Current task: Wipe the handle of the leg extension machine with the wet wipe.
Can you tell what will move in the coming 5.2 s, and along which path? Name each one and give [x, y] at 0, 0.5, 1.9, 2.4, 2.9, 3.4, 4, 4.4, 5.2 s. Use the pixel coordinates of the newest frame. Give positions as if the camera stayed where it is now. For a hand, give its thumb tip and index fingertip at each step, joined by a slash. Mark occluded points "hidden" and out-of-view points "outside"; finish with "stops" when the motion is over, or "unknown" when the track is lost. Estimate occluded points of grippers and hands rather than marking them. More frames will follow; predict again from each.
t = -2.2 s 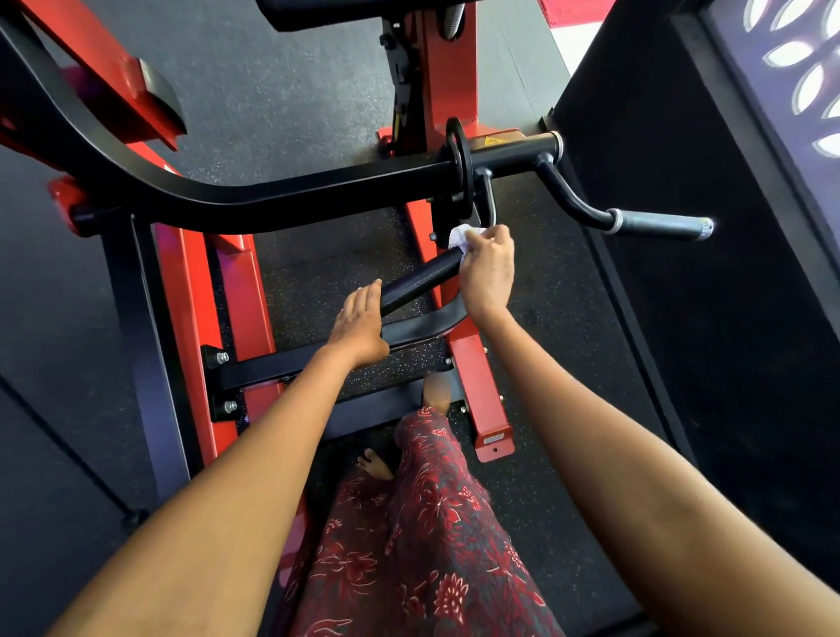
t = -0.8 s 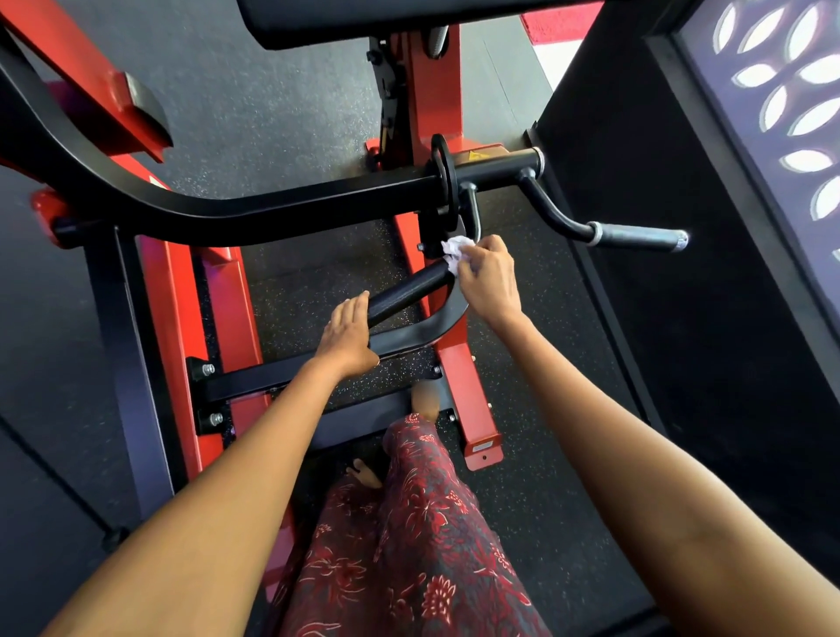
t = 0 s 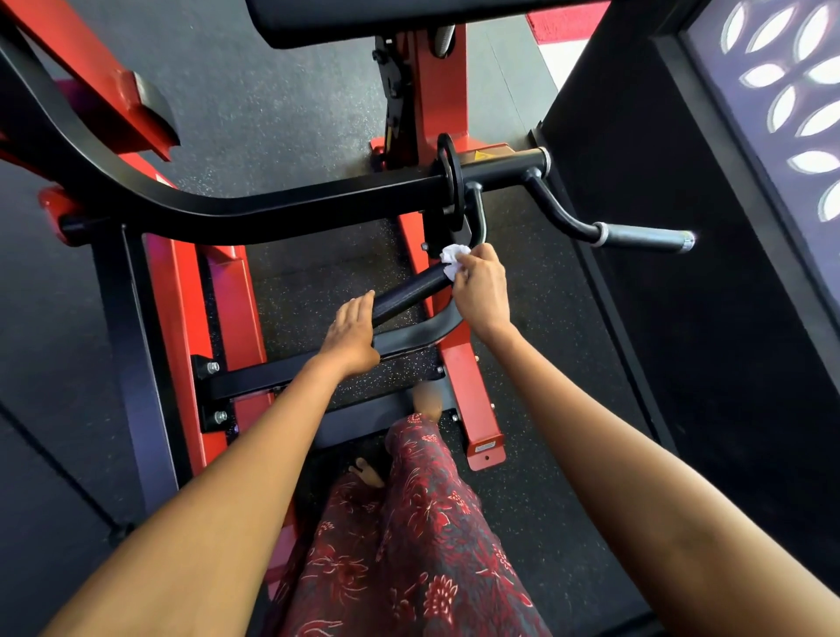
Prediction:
white wet wipe: [454, 259] [400, 281] [652, 256] [645, 230] [614, 221] [609, 232] stops
left hand: [366, 356]/[365, 288] [371, 356]/[364, 288] [543, 312]/[534, 255] [566, 275]/[565, 208] [552, 277]/[560, 209] [561, 265]/[555, 212] [562, 275]/[549, 214] [566, 280]/[546, 213] [571, 281]/[552, 211]
right hand: [467, 269]/[459, 264] [410, 308]/[400, 290] [657, 250]/[662, 272] [645, 265]/[634, 227] [626, 245]/[607, 224] [611, 239]/[596, 232] [623, 245]/[605, 223] stops

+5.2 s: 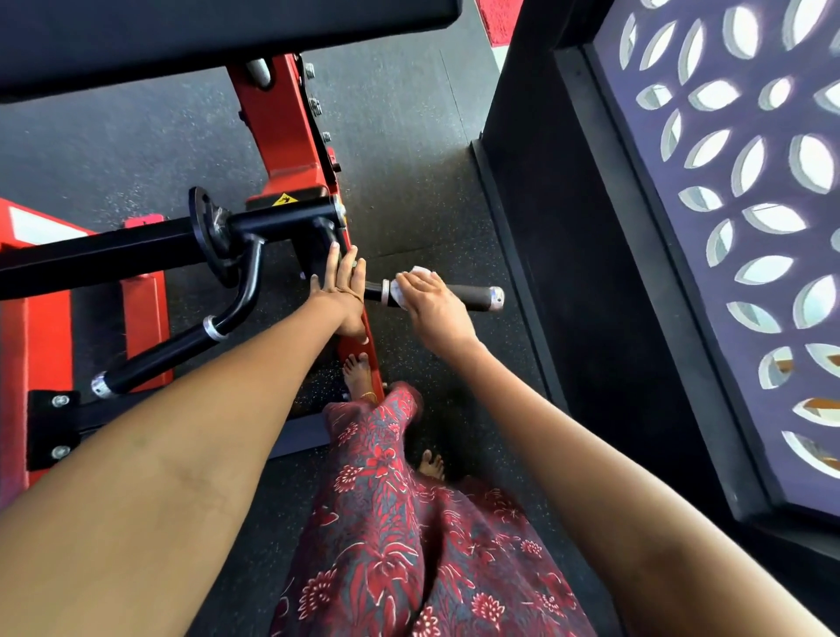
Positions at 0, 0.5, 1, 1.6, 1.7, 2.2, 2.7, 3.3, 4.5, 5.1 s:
white wet wipe: [407, 286] [444, 287] [492, 291] [496, 300] [491, 293] [489, 291] [480, 301] [474, 287] [440, 300] [407, 293]
right hand: [411, 300]/[402, 273] [440, 301]/[438, 278] [495, 288]/[488, 306] [494, 297]/[486, 316] [497, 285]/[487, 302] [490, 283]/[482, 291] [482, 293]/[481, 310] [475, 279]/[480, 305] [449, 300]/[439, 270] [410, 288]/[417, 291]

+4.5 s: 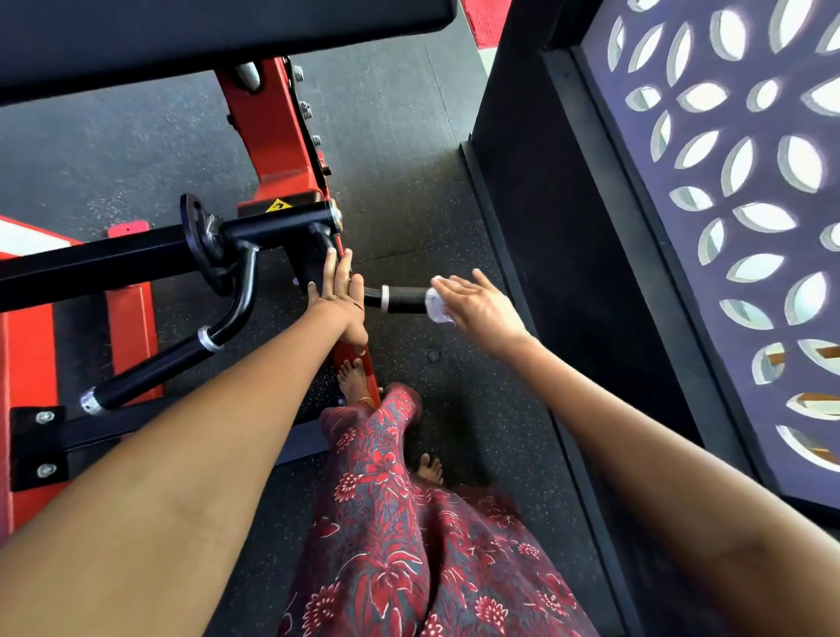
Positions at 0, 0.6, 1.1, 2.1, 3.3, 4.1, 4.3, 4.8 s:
white wet wipe: [438, 305] [406, 299] [479, 285] [443, 315] [452, 290] [370, 300] [368, 299] [376, 300]
left hand: [355, 345]/[342, 273] [352, 342]/[342, 273] [345, 336]/[343, 275] [363, 339]/[343, 276] [362, 342]/[346, 273] [343, 327]/[357, 273] [343, 322]/[359, 271] [340, 323]/[360, 265]
right hand: [448, 305]/[437, 274] [409, 293]/[415, 295] [482, 278]/[479, 300] [446, 325]/[445, 302] [442, 300]/[439, 282] [372, 291]/[380, 297] [382, 295]/[385, 285] [377, 288]/[388, 291]

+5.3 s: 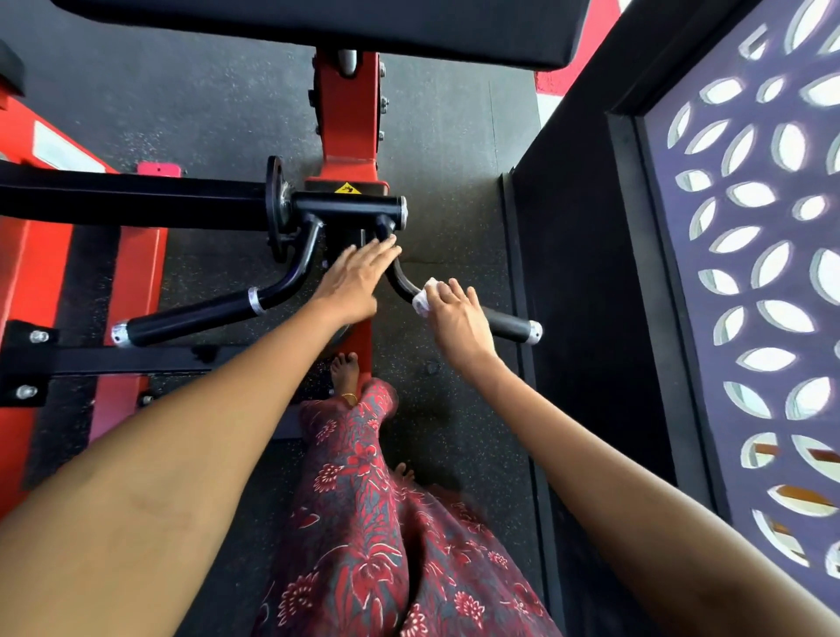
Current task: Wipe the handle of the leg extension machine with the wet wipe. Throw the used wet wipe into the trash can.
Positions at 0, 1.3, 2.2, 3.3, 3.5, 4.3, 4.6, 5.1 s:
white wet wipe: [424, 297] [438, 297] [441, 308] [527, 332] [528, 320] [677, 209] [685, 85] outside
left hand: [362, 297]/[396, 241] [403, 311]/[415, 266] [394, 338]/[406, 278] [402, 356]/[417, 281] [412, 368]/[428, 292] [581, 209]/[586, 166] [634, 87]/[626, 67] outside
right hand: [440, 312]/[435, 287] [443, 314]/[445, 293] [460, 317]/[452, 282] [524, 333]/[532, 330] [533, 328]/[538, 324] [688, 191]/[711, 213] [697, 66]/[694, 75] outside

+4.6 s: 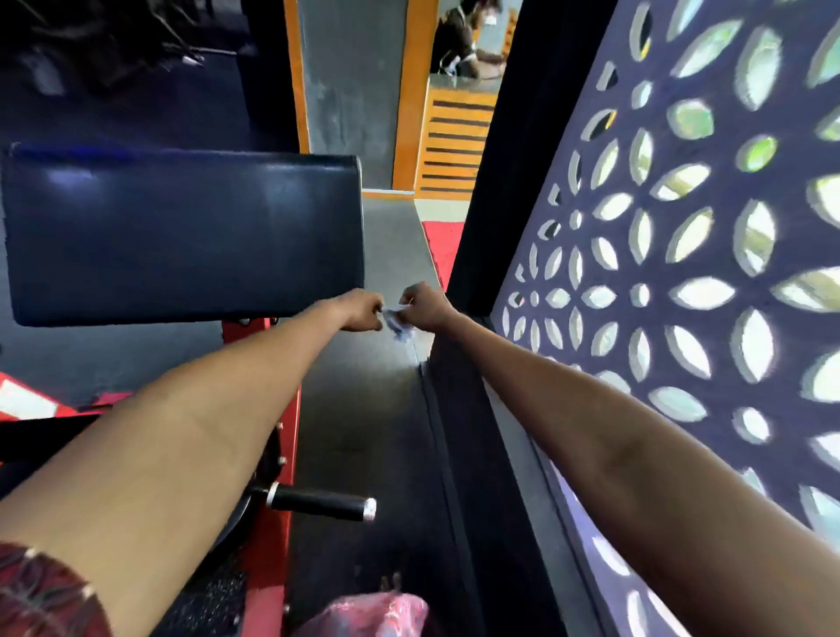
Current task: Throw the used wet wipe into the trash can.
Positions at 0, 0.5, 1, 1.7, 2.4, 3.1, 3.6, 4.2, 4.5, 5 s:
white wet wipe: [398, 323] [333, 228] [249, 159] [159, 113] [138, 100] [201, 66] [205, 40] [144, 9] [122, 6] outside
left hand: [375, 326]/[375, 314] [284, 235]/[285, 236] [186, 195]/[176, 185] [103, 128]/[87, 120] [117, 111]/[90, 101] [173, 74]/[154, 67] [185, 49]/[171, 42] [117, 12]/[108, 9] [92, 2]/outside outside
right hand: [397, 314]/[403, 317] [338, 213]/[339, 223] [259, 148]/[250, 158] [169, 99]/[149, 107] [142, 86]/[131, 97] [204, 59]/[203, 64] [207, 33]/[202, 38] [146, 1]/[143, 8] outside/[117, 1] outside

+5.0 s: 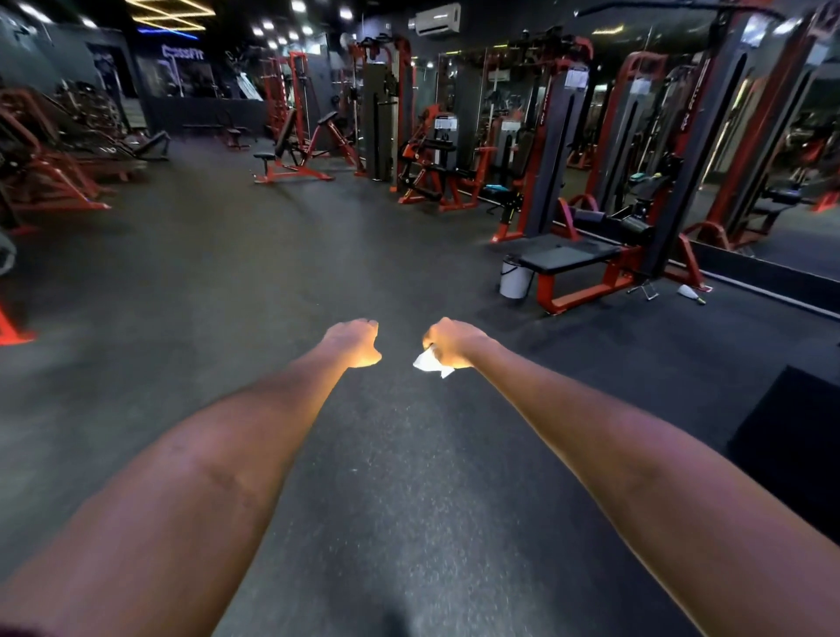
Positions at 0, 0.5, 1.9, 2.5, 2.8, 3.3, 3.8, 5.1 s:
white wet wipe: [432, 361] [457, 267] [457, 186] [459, 174] [472, 164] [495, 166] [523, 170] [541, 191]
left hand: [370, 351]/[369, 332] [415, 262]/[413, 254] [437, 184]/[436, 181] [443, 173]/[444, 171] [458, 159]/[458, 157] [482, 162]/[483, 161] [510, 164]/[514, 164] [542, 189]/[549, 191]
right hand: [450, 347]/[433, 355] [468, 254]/[460, 260] [461, 180]/[458, 183] [461, 170]/[462, 171] [475, 162]/[474, 163] [497, 164]/[498, 165] [524, 169]/[526, 170] [539, 189]/[542, 191]

